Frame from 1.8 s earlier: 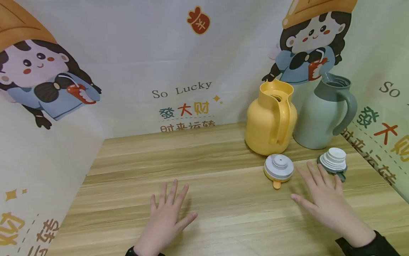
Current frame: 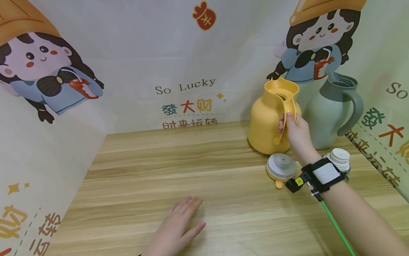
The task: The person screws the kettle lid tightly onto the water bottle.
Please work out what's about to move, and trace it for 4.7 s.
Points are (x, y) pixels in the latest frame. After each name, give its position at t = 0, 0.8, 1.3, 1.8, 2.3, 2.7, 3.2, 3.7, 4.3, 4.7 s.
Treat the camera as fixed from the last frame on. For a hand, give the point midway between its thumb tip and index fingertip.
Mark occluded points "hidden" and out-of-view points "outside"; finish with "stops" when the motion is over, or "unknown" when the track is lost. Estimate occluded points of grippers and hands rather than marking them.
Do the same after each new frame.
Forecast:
yellow thermos kettle: (275, 119) (271, 120) (259, 126) (250, 132) (246, 138) (241, 143) (235, 150) (231, 161) (231, 167) (230, 169)
left hand: (199, 205) (200, 203) (198, 161) (219, 131) (222, 136) (218, 141) (211, 149) (206, 160) (206, 165) (206, 166)
right hand: (274, 116) (272, 118) (264, 123) (258, 129) (255, 136) (249, 145) (240, 157) (234, 172) (232, 180) (228, 184)

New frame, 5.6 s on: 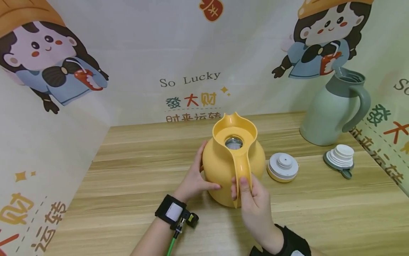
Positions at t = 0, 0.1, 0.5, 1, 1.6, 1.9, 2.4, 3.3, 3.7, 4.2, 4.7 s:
yellow and white kettle lid: (282, 167) (282, 167) (282, 167) (282, 166) (283, 166) (283, 167) (282, 166) (284, 152) (284, 142) (280, 122) (263, 113)
right hand: (230, 176) (230, 175) (271, 165) (269, 158) (273, 161) (275, 162) (272, 164) (277, 148) (276, 139) (274, 123) (259, 115)

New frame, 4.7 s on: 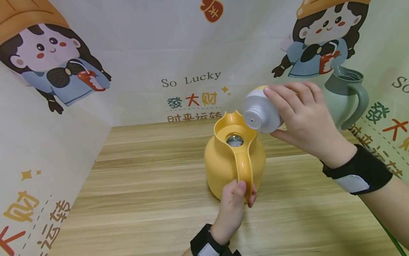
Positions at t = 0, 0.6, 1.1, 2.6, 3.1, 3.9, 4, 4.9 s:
yellow and white kettle lid: (263, 110) (247, 111) (242, 118) (236, 127) stops
right hand: (259, 113) (244, 116) (241, 119) (233, 114) (229, 116) (228, 120) (227, 121) (228, 110)

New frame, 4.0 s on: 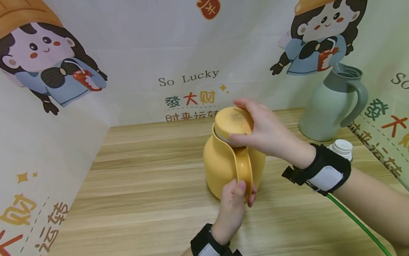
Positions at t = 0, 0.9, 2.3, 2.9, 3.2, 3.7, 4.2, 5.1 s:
right hand: (225, 120) (227, 109) (238, 136) (236, 157) (235, 161) (235, 134) (224, 132) (220, 129)

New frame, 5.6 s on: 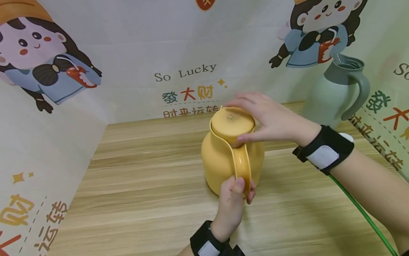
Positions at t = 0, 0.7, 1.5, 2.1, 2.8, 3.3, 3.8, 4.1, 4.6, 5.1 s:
right hand: (225, 124) (230, 123) (240, 125) (242, 133) (240, 142) (239, 145) (236, 136) (234, 126) (236, 121) (234, 121)

